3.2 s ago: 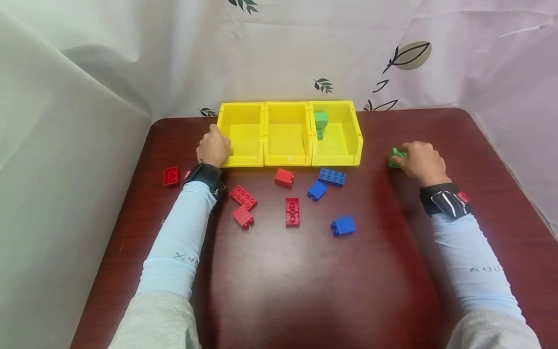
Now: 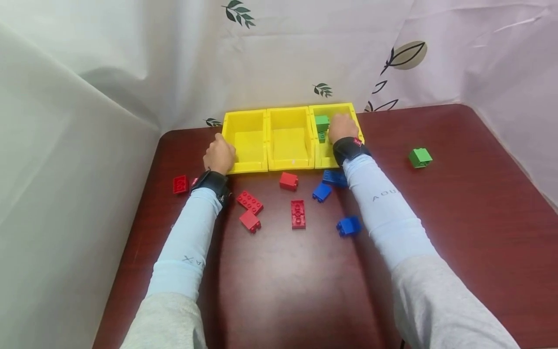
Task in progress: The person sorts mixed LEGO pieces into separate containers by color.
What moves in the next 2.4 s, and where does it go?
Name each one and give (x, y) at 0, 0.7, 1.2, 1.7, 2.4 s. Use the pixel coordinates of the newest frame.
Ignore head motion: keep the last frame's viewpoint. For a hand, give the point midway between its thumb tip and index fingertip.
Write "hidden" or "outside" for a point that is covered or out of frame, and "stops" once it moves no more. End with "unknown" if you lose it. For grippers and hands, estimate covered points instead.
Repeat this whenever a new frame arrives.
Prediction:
right hand: (338, 125) (347, 124) (421, 128) (427, 158) (427, 156)

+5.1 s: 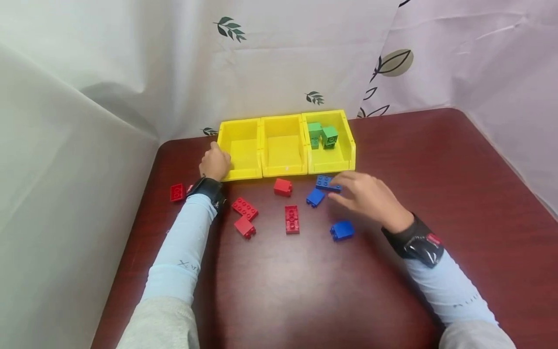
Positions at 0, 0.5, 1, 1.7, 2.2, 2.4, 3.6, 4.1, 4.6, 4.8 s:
square blue brick: (342, 231) (341, 231) (341, 233) (341, 232) (340, 232) (340, 232) (340, 232) (308, 180) (276, 145) (273, 144)
right hand: (332, 194) (347, 239) (348, 242) (349, 241) (348, 241) (348, 240) (346, 239) (311, 189) (277, 146) (274, 146)

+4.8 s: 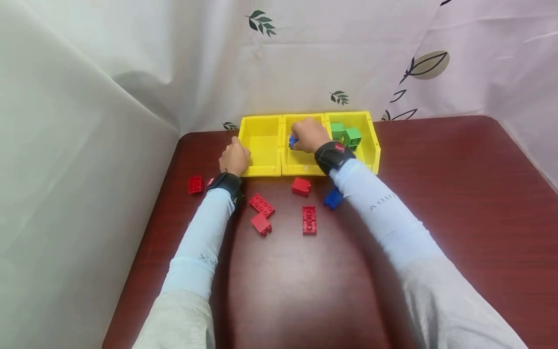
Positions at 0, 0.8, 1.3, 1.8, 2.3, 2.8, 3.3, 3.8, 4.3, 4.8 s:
long blue brick: (348, 186) (348, 186) (348, 186) (348, 186) (348, 186) (350, 186) (349, 185) (349, 184) (345, 184) (313, 158)
right hand: (295, 144) (296, 148) (295, 149) (293, 151) (330, 174) (356, 190) (357, 190) (357, 191) (354, 189) (319, 162)

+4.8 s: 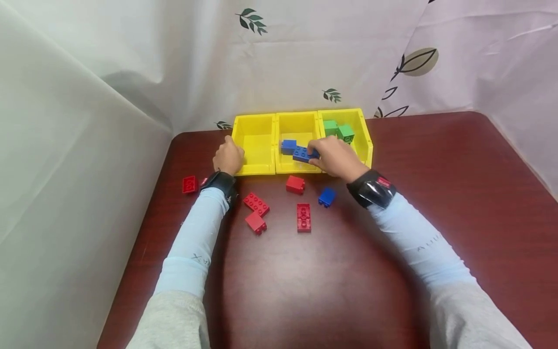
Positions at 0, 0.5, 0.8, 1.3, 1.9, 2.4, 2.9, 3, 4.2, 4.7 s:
long blue brick: (305, 155) (290, 153) (288, 156) (289, 157) (290, 157) (293, 158) (300, 158) stops
right hand: (311, 159) (300, 155) (298, 158) (302, 157) (301, 157) (300, 159) (314, 170) (320, 181) (328, 206) (328, 206)

